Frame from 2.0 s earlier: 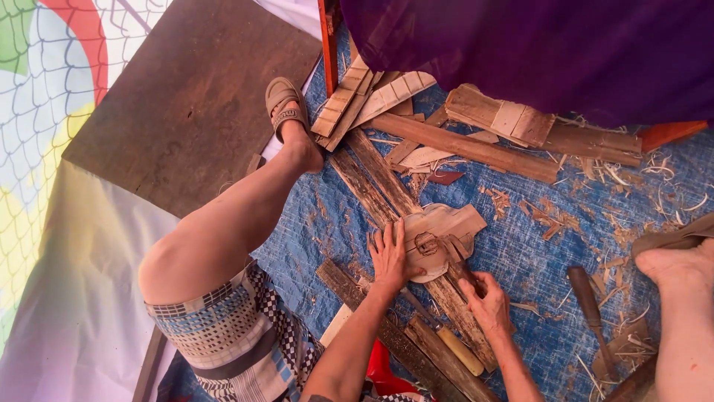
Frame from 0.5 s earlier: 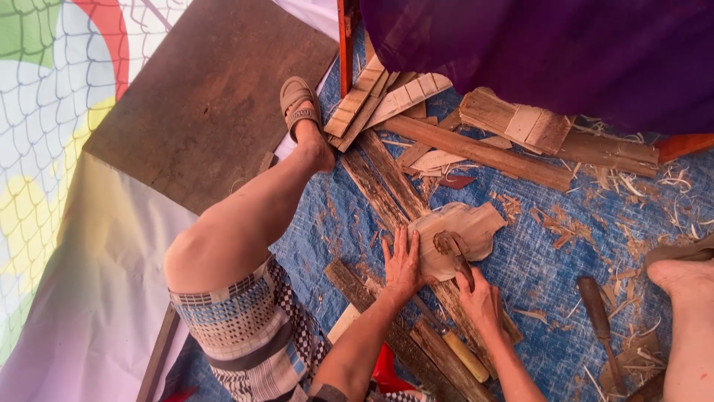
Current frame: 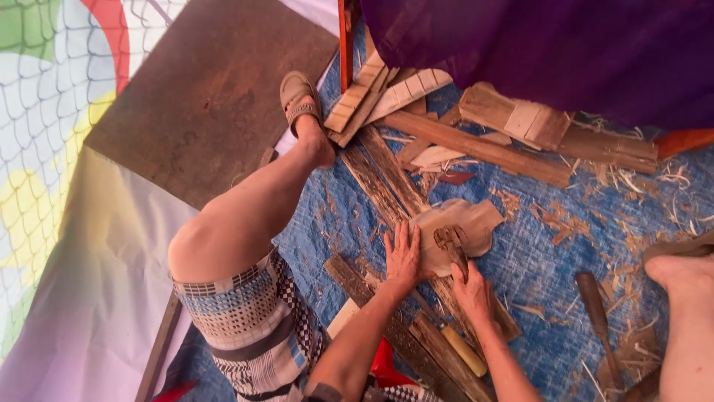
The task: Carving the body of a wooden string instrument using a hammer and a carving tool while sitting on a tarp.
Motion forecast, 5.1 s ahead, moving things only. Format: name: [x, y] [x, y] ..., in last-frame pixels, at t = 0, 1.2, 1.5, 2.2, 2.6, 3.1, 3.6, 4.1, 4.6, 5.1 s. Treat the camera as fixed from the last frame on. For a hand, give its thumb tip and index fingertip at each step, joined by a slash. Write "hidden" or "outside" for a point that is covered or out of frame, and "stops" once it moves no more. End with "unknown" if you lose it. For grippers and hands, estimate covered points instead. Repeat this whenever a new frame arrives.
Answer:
scalloped wooden instrument body: [453, 234] [448, 238] [448, 237] [447, 236] [446, 234] [445, 233] [450, 239] [473, 241] stops
claw hammer with wooden handle: [461, 264] [467, 270] [475, 272] [546, 290] stops
left hand: [435, 276]/[416, 225] [415, 237]/[407, 244] [426, 247]/[410, 249] [424, 238]/[414, 231] [421, 239]/[414, 233] [419, 241]/[413, 237] [432, 242]/[422, 242] [465, 277]/[441, 218] [437, 223]/[438, 220] [429, 222]/[431, 227]
right hand: [454, 264]/[459, 270] [450, 270]/[458, 278] [454, 270]/[455, 283] [476, 261]/[469, 240] [457, 264]/[438, 242] [449, 258]/[434, 246] [475, 266]/[480, 263] [486, 258]/[491, 257] [537, 238]/[541, 233] [518, 243]/[512, 248]

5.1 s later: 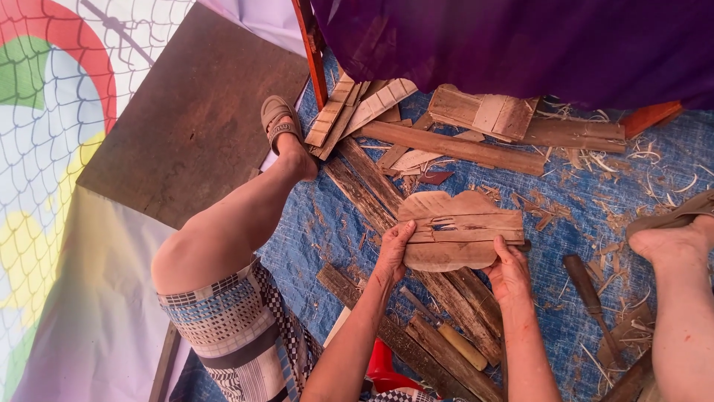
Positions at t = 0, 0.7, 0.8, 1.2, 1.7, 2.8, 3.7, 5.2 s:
scalloped wooden instrument body: [457, 231] [450, 236] [451, 236] [453, 234] [453, 236] [425, 234] [430, 238] [426, 228]
chisel with yellow handle: [447, 332] [447, 332] [447, 332] [447, 332] [447, 332] [447, 332] [447, 332] [489, 266]
left hand: [412, 222]/[415, 226] [416, 231]/[414, 226] [415, 231]/[414, 225] [415, 231]/[414, 226] [414, 224]/[416, 223] [433, 289]/[436, 252] [408, 256]/[399, 259] [414, 257]/[407, 260]
right hand: [500, 235]/[496, 240] [489, 239]/[486, 240] [491, 238]/[487, 239] [496, 234]/[490, 235] [497, 237]/[492, 236] [533, 271]/[531, 264] [483, 282]/[486, 279] [496, 280]/[498, 259]

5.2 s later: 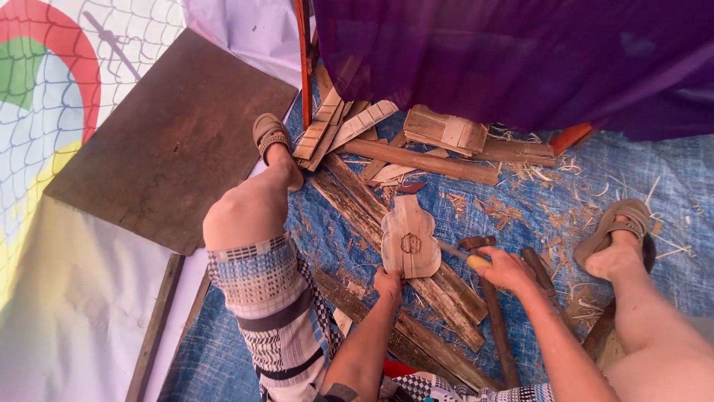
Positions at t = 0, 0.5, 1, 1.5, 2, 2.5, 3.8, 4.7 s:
claw hammer with wooden handle: [489, 290] [489, 290] [489, 290] [489, 290] [489, 290] [489, 290] [516, 226] [507, 240]
chisel with yellow handle: [471, 259] [444, 267] [434, 258] [441, 242] [429, 234] [422, 223] stops
left hand: [400, 266]/[392, 271] [402, 261]/[383, 253] [401, 264]/[381, 247] [405, 263]/[387, 245] [422, 260]/[405, 230] [438, 236]/[434, 222] [435, 238]/[434, 230] [434, 239]/[433, 231]
right hand: [476, 274]/[475, 257] [453, 276]/[450, 266] [439, 268]/[438, 257] [459, 246]/[460, 237] [437, 232]/[437, 227] [459, 223]/[468, 226] [496, 236]/[489, 228] [493, 245]/[483, 255]

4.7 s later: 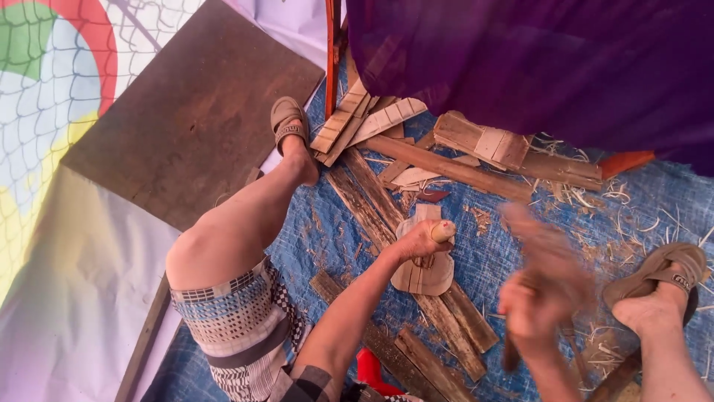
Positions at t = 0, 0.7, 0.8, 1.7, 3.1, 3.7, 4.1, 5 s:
scalloped wooden instrument body: [424, 262] [424, 262] [424, 262] [424, 262] [426, 241] [427, 242] [428, 246] [432, 251]
claw hammer with wooden handle: [535, 279] [515, 257] [563, 276] [511, 263] [488, 292] [488, 292] [488, 292] [491, 286]
chisel with yellow handle: [440, 236] [438, 237] [439, 230] [429, 214] [377, 225] [413, 218] [427, 222] [435, 228]
left hand: [448, 247]/[448, 238] [447, 244]/[450, 234] [445, 245]/[448, 234] [443, 225]/[436, 218] [386, 208]/[376, 212] [437, 217]/[428, 220] [447, 225]/[438, 224] [453, 227]/[446, 224]
right hand: [520, 286]/[505, 290] [508, 270]/[497, 283] [528, 280]/[512, 294] [502, 269]/[497, 285] [419, 262]/[430, 259] [419, 261]/[428, 260] [419, 262]/[428, 261] [477, 279]/[496, 277]

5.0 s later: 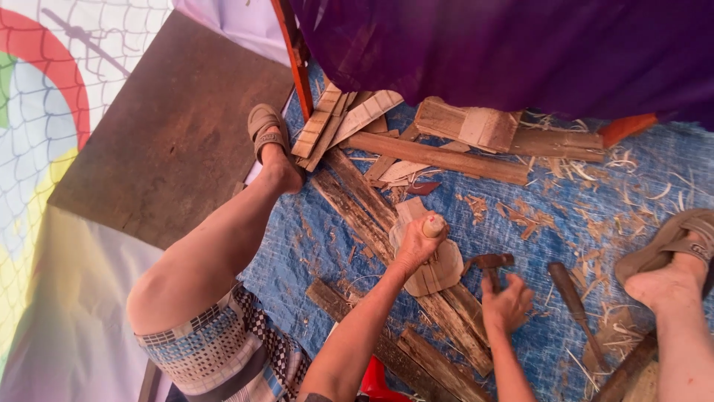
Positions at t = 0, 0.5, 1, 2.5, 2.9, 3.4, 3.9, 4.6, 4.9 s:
claw hammer with wooden handle: [494, 288] [508, 286] [500, 268] [481, 256] [493, 289] [451, 282] [448, 275] [497, 292] [520, 304]
chisel with yellow handle: [431, 231] [435, 235] [439, 234] [432, 234] [428, 232] [421, 219] [367, 219] [372, 223] [384, 234]
left hand: [449, 228]/[442, 226] [447, 226]/[443, 225] [456, 228]/[451, 225] [445, 229]/[445, 219] [443, 225]/[438, 221] [438, 220]/[431, 216] [373, 211]/[371, 215] [372, 229]/[359, 213] [414, 250]/[390, 252]
right hand: [483, 277]/[503, 274] [495, 286]/[502, 291] [491, 248]/[495, 268] [475, 248]/[476, 265] [473, 274]/[488, 290] [433, 283]/[462, 290] [434, 281]/[461, 288] [486, 291]/[507, 296] [456, 269]/[461, 266]

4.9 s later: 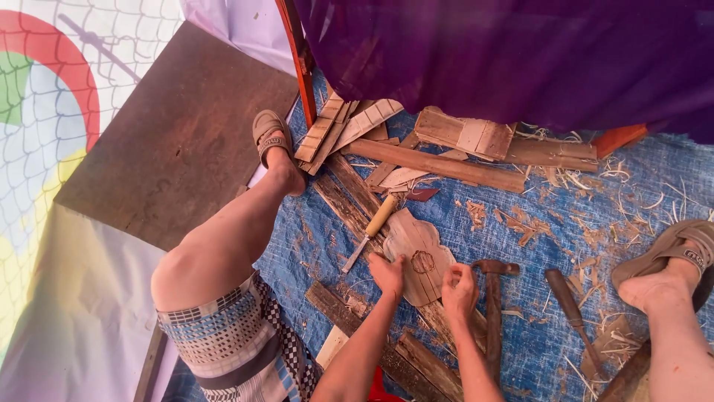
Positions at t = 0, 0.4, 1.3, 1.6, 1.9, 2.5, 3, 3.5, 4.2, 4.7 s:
scalloped wooden instrument body: [418, 257] [424, 253] [436, 255] [426, 260] [440, 277] stops
gouge with dark wooden handle: [572, 313] [572, 313] [572, 313] [572, 313] [572, 313] [555, 304] [483, 259] [445, 241] [432, 237] [428, 252]
left hand: [406, 254]/[383, 255] [417, 249]/[407, 240] [419, 243]/[413, 235] [405, 252]/[393, 237] [401, 268]/[383, 242] [371, 259]/[357, 252] [468, 257]/[459, 224] [433, 207]/[429, 217] [424, 204]/[421, 217] [406, 200]/[404, 214]
right hand: [446, 271]/[451, 268] [447, 270]/[447, 267] [455, 258]/[464, 249] [454, 267]/[459, 256] [468, 277]/[471, 265] [543, 300]/[556, 303] [464, 258]/[472, 240] [456, 243]/[444, 238] [445, 234]/[435, 253] [452, 239]/[426, 252]

